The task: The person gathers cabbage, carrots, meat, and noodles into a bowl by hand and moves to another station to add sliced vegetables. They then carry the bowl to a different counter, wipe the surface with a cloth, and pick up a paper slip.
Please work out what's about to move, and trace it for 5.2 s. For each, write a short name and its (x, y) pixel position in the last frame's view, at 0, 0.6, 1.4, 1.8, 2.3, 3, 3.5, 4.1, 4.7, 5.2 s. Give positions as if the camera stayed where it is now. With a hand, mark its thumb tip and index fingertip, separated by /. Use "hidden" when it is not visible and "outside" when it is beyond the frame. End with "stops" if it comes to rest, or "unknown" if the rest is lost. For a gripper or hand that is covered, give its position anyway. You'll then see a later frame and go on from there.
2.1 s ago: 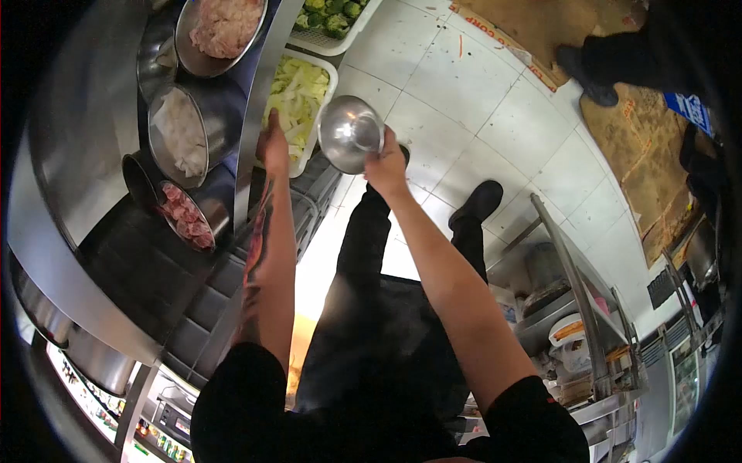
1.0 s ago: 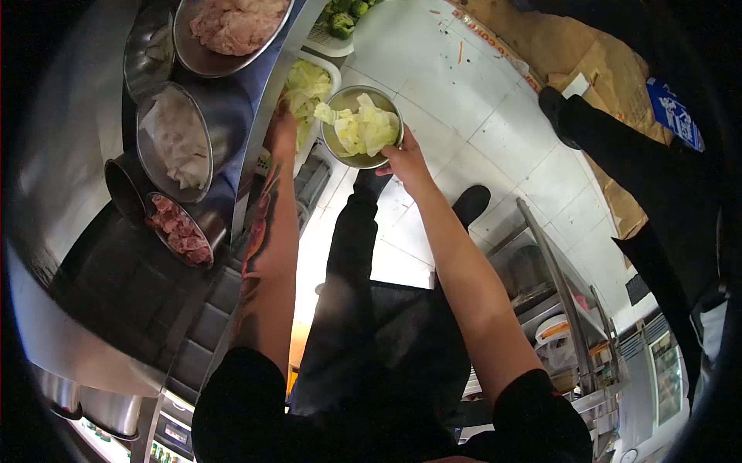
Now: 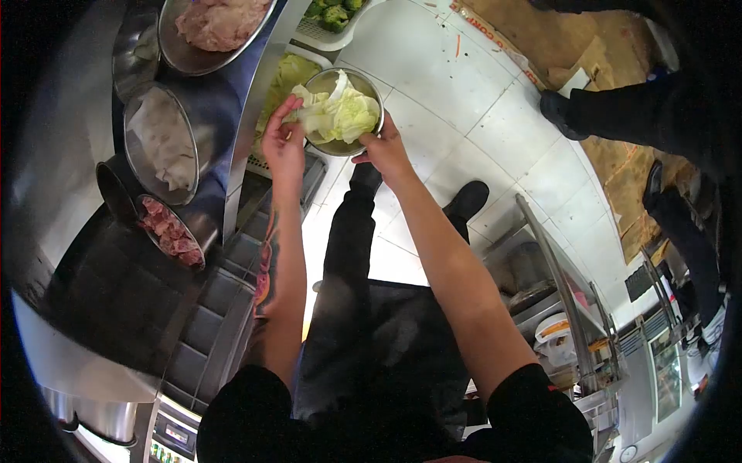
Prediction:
small steel mixing bowl: (341, 112) (364, 117) (348, 115) (371, 167) (426, 431) hidden hidden hidden outside outside
bunch of chopped cabbage: (340, 112) (362, 116) (347, 114) (381, 158) (436, 322) hidden hidden (644, 38) outside outside
left hand: (297, 112)/(296, 97) (287, 80)/(273, 74) (323, 129)/(309, 114) (364, 210)/(347, 154) outside unknown
right hand: (361, 132)/(370, 103) (384, 139)/(388, 114) (370, 138)/(379, 106) (402, 206)/(409, 153) (503, 443)/(540, 355) unknown

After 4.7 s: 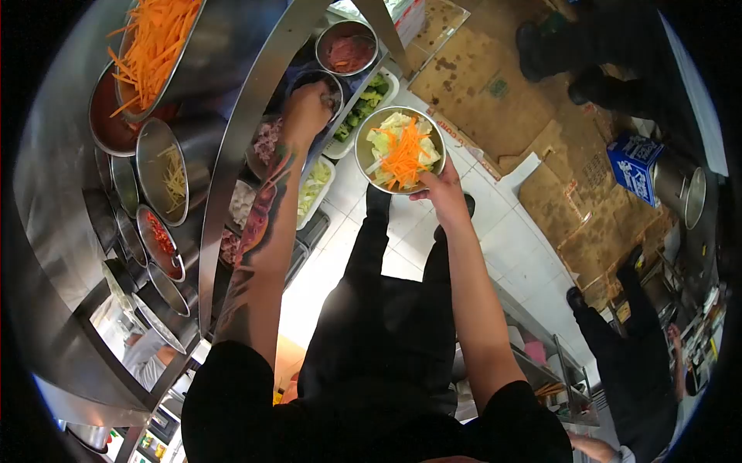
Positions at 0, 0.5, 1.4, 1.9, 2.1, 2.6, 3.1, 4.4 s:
small steel mixing bowl: (400, 150) (381, 132) (383, 139) (379, 130) (382, 134) (386, 121) (381, 107) (363, 146)
bunch of chopped cabbage: (398, 145) (379, 126) (386, 132) (384, 126) (385, 131) (391, 117) (383, 105) hidden
handful of shredded carrot: (405, 155) (386, 141) (385, 145) (382, 137) (385, 141) (389, 128) (381, 116) (371, 163)
handful of cooked meat strips: hidden hidden (313, 30) (313, 30) (313, 30) (311, 24) (372, 71) (360, 135)
left hand: (325, 99)/(325, 86) (330, 124)/(332, 113) (312, 104)/(310, 96) (296, 57)/(295, 43) (291, 24)/(295, 5) (293, 29)/(291, 14) (307, 60)/(304, 53) (246, 89)/(250, 88)
right hand: (422, 172)/(430, 143) (402, 158)/(415, 123) (405, 163)/(421, 126) (401, 154)/(417, 120) (403, 157)/(418, 122) (409, 145)/(423, 110) (402, 131)/(414, 99) (385, 166)/(396, 131)

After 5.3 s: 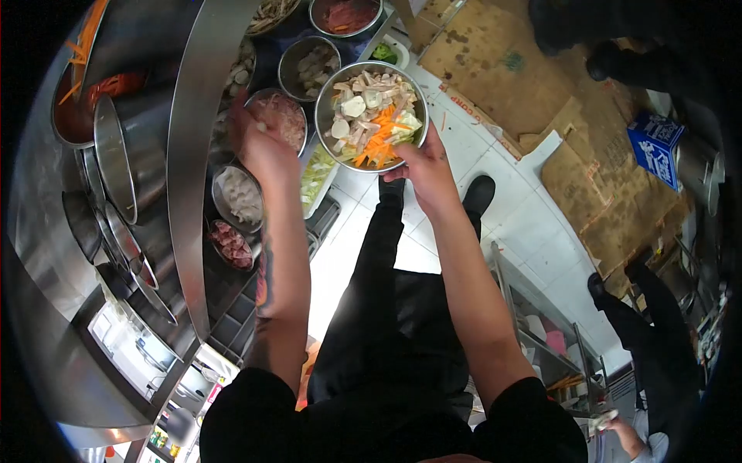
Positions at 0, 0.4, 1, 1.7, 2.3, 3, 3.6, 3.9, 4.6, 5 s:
small steel mixing bowl: (371, 117) (379, 130) (367, 139) (350, 142) (348, 142) (396, 210) (449, 450) outside outside (477, 459)
handful of shredded carrot: (380, 138) (387, 150) (376, 158) (361, 161) (360, 165) (403, 245) (419, 460) outside outside (469, 461)
handful of cooked meat strips: (373, 93) (375, 109) (358, 119) (342, 122) (336, 122) (405, 213) outside outside outside outside
left hand: (238, 105)/(246, 89) (206, 122)/(205, 115) (211, 123)/(203, 120) (211, 130)/(209, 125) (240, 143)/(240, 133) (363, 246)/(331, 200) outside outside outside (459, 450)/(465, 447)
right hand: (399, 146)/(410, 108) (406, 157)/(416, 119) (395, 159)/(404, 121) (380, 163)/(388, 121) (379, 163)/(386, 124) (427, 231)/(433, 184) (434, 449)/(461, 431) (407, 462)/(430, 451) outside (470, 457)/(474, 453)

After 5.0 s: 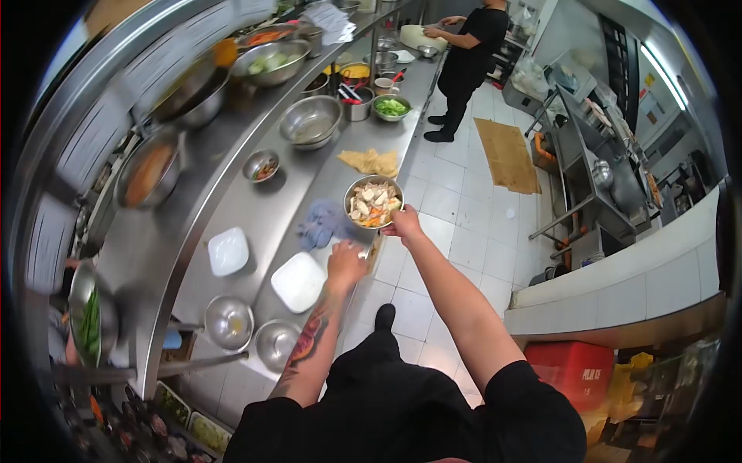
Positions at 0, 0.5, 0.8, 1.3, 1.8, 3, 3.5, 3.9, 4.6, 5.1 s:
small steel mixing bowl: (374, 203) (344, 186) (344, 186) (344, 186) (344, 186) (344, 186) (344, 186) (344, 186) (360, 188) (443, 147)
handful of shredded carrot: (373, 220) (348, 197) (348, 197) (348, 197) (348, 197) hidden hidden hidden hidden hidden
handful of cooked meat strips: (373, 192) (345, 164) (345, 164) (345, 164) (345, 164) hidden hidden hidden hidden hidden
green squash slices: hidden (274, 66) (274, 66) (274, 66) (274, 66) (348, 178) (355, 176) (355, 176) (366, 182) (454, 153)
left hand: (363, 258)/(360, 249) (336, 212)/(323, 209) (352, 196)/(336, 190) (280, 65)/(270, 61) (253, 55)/(247, 55) (350, 181)/(339, 178) (283, 336)/(270, 348) (254, 353)/(246, 361) (370, 199)/(364, 205) (443, 141)/(441, 140)
right hand: (393, 210)/(395, 204) (386, 175)/(385, 167) (365, 69)/(359, 70) (284, 48)/(264, 63) (287, 51)/(265, 63) (361, 167)/(350, 165) (364, 176)/(358, 166) (369, 189)/(367, 191) (385, 178)/(384, 178) (490, 174)/(489, 171)

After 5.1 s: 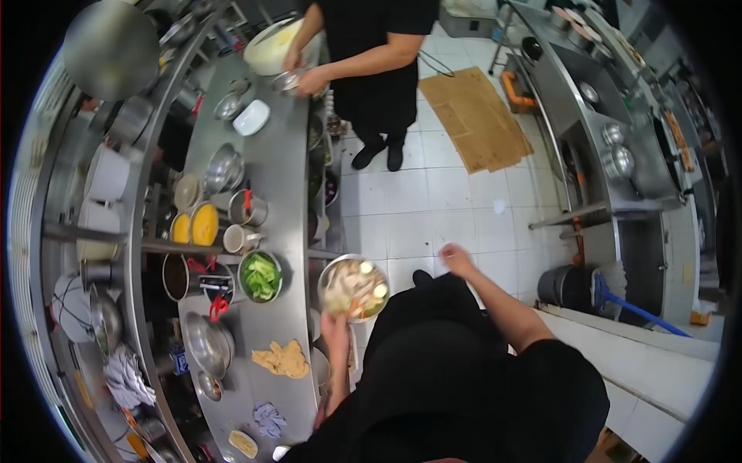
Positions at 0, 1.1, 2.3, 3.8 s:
small steel mixing bowl: (352, 288) (309, 63) (289, 78) (289, 78)
green squash slices: (373, 280) (301, 59) (285, 84) (285, 84)
left hand: (341, 310)/(340, 303) (323, 59)/(322, 66) (326, 80)/(324, 83) (305, 94)/(306, 94)
right hand: (442, 254)/(440, 248) (541, 142)/(541, 146) (311, 75)/(303, 74) (320, 76)/(312, 76)

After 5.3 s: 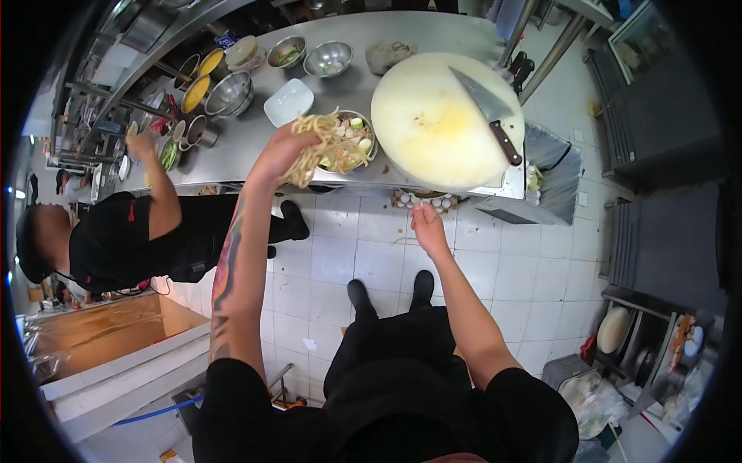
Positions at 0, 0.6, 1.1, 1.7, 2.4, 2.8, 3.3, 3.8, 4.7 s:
small steel mixing bowl: (344, 141) (344, 141) (344, 141) (344, 141) (344, 141) (344, 141) (342, 134) (291, 157) (137, 181)
handful of thick noodles: (313, 145) (335, 143) (342, 142) (342, 142) (328, 130) (331, 132) (350, 135) (304, 154) (146, 180)
left hand: (315, 135)/(321, 125) (317, 138)/(316, 121) (356, 176)/(359, 167) (345, 167)/(359, 172) (318, 130)/(318, 112) (318, 129)/(319, 101) (289, 234)/(284, 219) (224, 318)/(221, 312) (199, 305)/(202, 303)
right hand: (417, 201)/(412, 213) (318, 110)/(319, 123) (310, 111)/(314, 118) (364, 157)/(363, 129) (330, 126)/(326, 114) (335, 111)/(341, 103) (358, 151)/(361, 151) (307, 168)/(313, 166) (144, 177)/(146, 175)

